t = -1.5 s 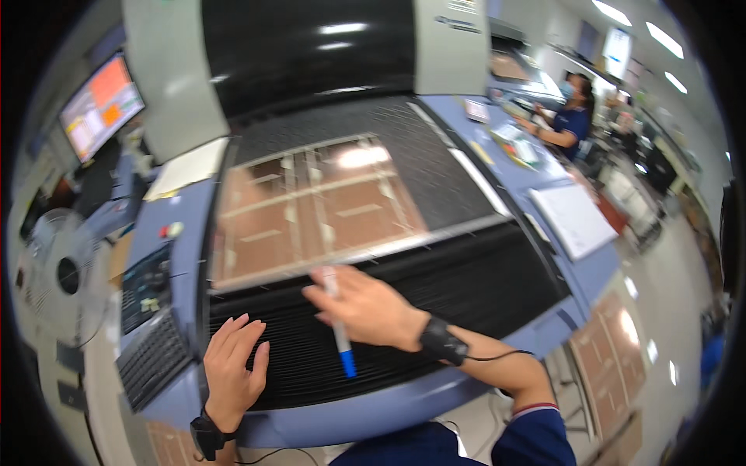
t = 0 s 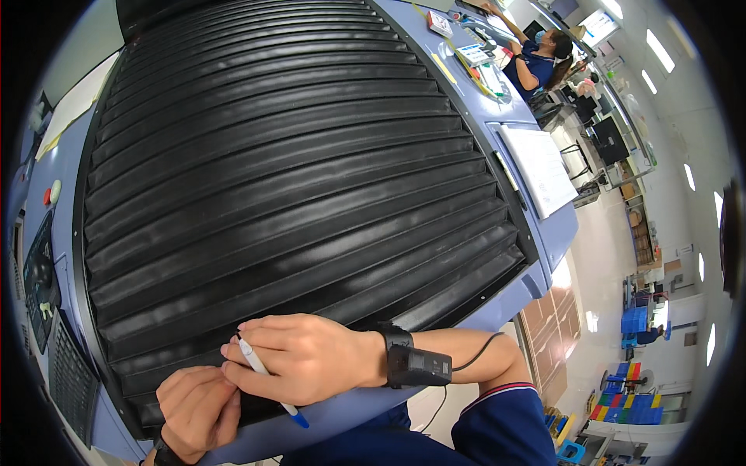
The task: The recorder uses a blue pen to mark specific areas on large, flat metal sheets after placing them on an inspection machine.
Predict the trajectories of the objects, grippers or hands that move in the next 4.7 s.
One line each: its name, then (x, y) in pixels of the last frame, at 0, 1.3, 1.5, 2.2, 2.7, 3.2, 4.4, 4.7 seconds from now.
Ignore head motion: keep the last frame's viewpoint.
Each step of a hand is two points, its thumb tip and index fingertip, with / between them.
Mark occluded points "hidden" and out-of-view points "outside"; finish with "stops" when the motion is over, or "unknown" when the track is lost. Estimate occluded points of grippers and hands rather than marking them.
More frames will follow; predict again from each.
white pen with blue cap: (272, 382) (250, 392) (251, 391) (256, 389) (262, 395) (299, 372) (340, 299) (340, 286)
left hand: (233, 390)/(230, 384) (214, 387)/(207, 375) (214, 386)/(209, 375) (217, 383)/(215, 375) (218, 391)/(218, 387) outside (388, 457)/(384, 449) (365, 451)/(363, 441)
right hand: (252, 378)/(236, 359) (231, 380)/(243, 368) (232, 380)/(245, 368) (238, 376)/(247, 366) (245, 384)/(255, 375) (258, 349)/(249, 355) (285, 283)/(280, 276) (281, 270)/(278, 261)

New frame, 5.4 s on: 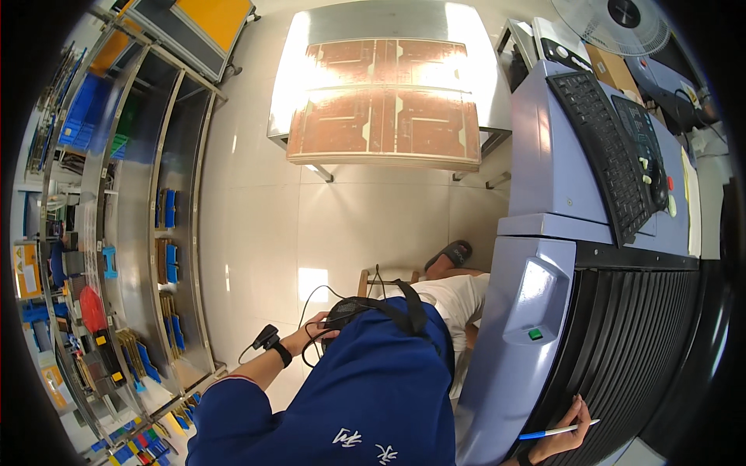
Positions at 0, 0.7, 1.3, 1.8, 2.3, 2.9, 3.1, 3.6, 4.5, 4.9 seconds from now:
white pen with blue cap: (561, 430) (565, 426) (562, 432) (559, 437) (563, 435) (553, 439) (549, 441) (567, 444) (568, 414) (602, 456)
copper circuit sheet: hidden hidden hidden (637, 360) (637, 360) (637, 360) (637, 360) (637, 360) (650, 377) hidden
left hand: (338, 331)/(340, 317) (339, 324)/(352, 316) (326, 329)/(353, 318) (354, 337)/(360, 311) (357, 351)/(366, 329) (360, 310)/(367, 296) (353, 299)/(361, 286) (506, 301)/(497, 278) (635, 307)/(642, 296) (638, 331)/(658, 331)
right hand: (581, 403)/(581, 400) (584, 400)/(584, 397) (583, 405)/(583, 402) (581, 408)/(581, 405) (583, 406)/(582, 405) (578, 411)/(578, 409) (572, 412)/(573, 412) (594, 427)/(597, 425) (573, 399)/(589, 407) (629, 452)/(629, 453)

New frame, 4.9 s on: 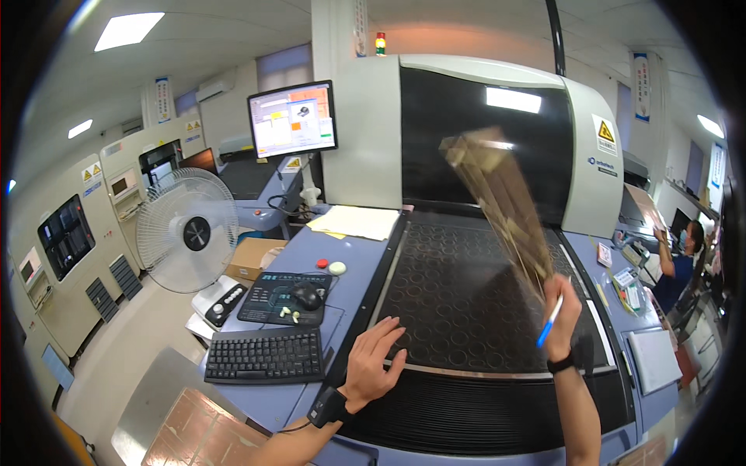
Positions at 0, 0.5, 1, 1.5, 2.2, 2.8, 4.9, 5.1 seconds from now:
white pen with blue cap: (550, 320) (520, 337) (498, 378) (496, 399) (482, 399) (469, 395) (463, 403) (463, 404)
copper circuit sheet: (504, 210) (506, 297) (479, 299) (475, 305) (503, 306) (503, 306) hidden hidden
left hand: (400, 351)/(400, 328) (416, 368)/(412, 332) (390, 358)/(380, 337) (387, 373)/(372, 353) (276, 386)/(253, 362) (396, 393)/(402, 376) (433, 409)/(444, 402) (432, 408)/(442, 402)
right hand: (547, 282)/(550, 278) (501, 319)/(508, 310) (487, 365)/(496, 350) (482, 389)/(498, 370) (469, 393)/(489, 366) (460, 384)/(467, 365) (447, 420)/(445, 407) (447, 420)/(445, 404)

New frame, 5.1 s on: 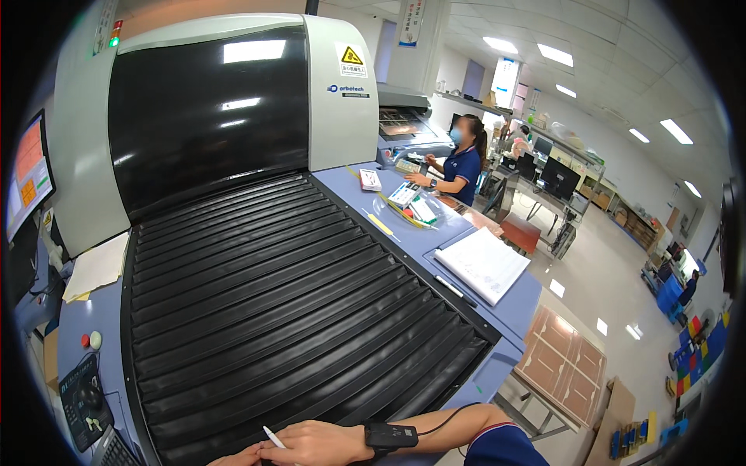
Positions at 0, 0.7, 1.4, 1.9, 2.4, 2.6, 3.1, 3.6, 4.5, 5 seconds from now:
white pen with blue cap: (279, 443) outside outside outside outside (323, 459) (306, 423) (308, 426) stops
left hand: (255, 460)/(255, 452) (259, 465)/(260, 459) (262, 462)/(255, 461) outside outside/(265, 457) (270, 458)/(266, 444) (279, 441)/(271, 433) (277, 441)/(275, 434) (282, 445)/(276, 440) (284, 444)/(277, 439)
right hand: outside/(260, 454) outside/(266, 452) (293, 465)/(260, 454) (291, 464)/(264, 458) (293, 460)/(265, 454) (300, 448)/(274, 444) (298, 440)/(272, 431) (298, 439)/(274, 429) (299, 441)/(281, 432) (295, 444)/(282, 434)

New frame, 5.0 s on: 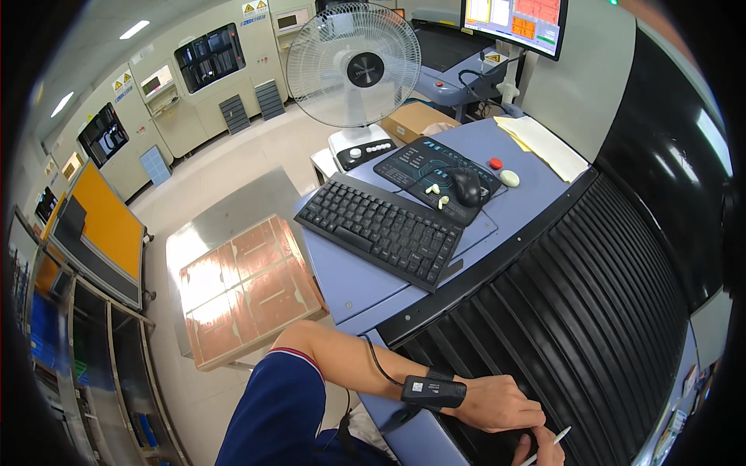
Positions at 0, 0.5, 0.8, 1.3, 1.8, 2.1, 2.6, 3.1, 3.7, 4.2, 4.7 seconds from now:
white pen with blue cap: (548, 446) (550, 447) (545, 449) (567, 447) (564, 441) (571, 418) outside outside outside outside outside
copper circuit sheet: hidden hidden hidden (633, 240) (633, 240) (615, 332) (619, 413) (485, 358) (476, 355) (473, 354) (476, 363)
left hand: (521, 423)/(529, 419) (523, 424)/(537, 418) (525, 420)/(536, 415) (543, 376)/(543, 369) (512, 316)/(516, 278) (522, 296)/(518, 279) (459, 401)/(468, 316) (317, 354)/(326, 315) (337, 344)/(341, 312) (336, 339)/(340, 312) (332, 342)/(338, 317)
right hand: (525, 435)/(536, 423) (527, 437)/(538, 423) (527, 435)/(539, 418) (572, 419)/(584, 403) (589, 412)/(603, 397) (572, 405)/(594, 387) outside/(512, 452) outside outside outside outside

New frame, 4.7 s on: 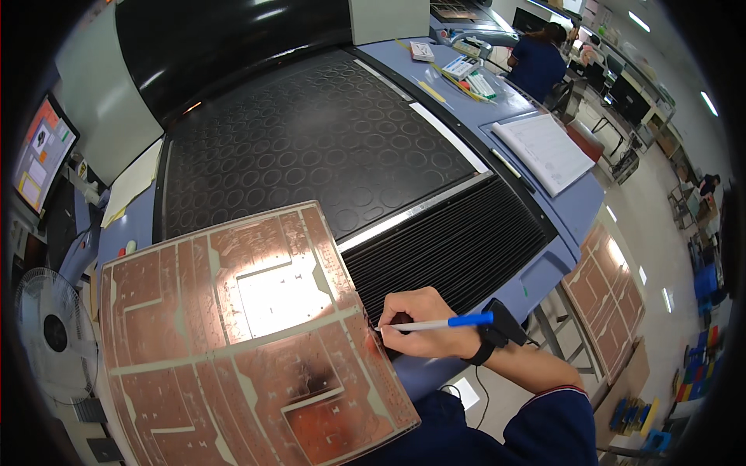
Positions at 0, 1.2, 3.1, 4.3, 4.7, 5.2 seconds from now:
white pen with blue cap: (435, 324) hidden (642, 331) (451, 406) (390, 373) (297, 114)
copper circuit sheet: (247, 347) outside hidden hidden hidden hidden
copper circuit sheet: (605, 295) hidden (651, 261) (478, 13) (137, 128) (41, 268)
left hand: (211, 464)/(200, 451) outside (186, 329)/(178, 313) (196, 324)/(196, 291) (119, 326)/(132, 330) (133, 322)/(141, 328)
right hand: (383, 325)/(388, 322) (450, 286)/(449, 286) (660, 318)/(662, 312) (391, 335)/(386, 339) (342, 344)/(331, 277) (239, 55)/outside

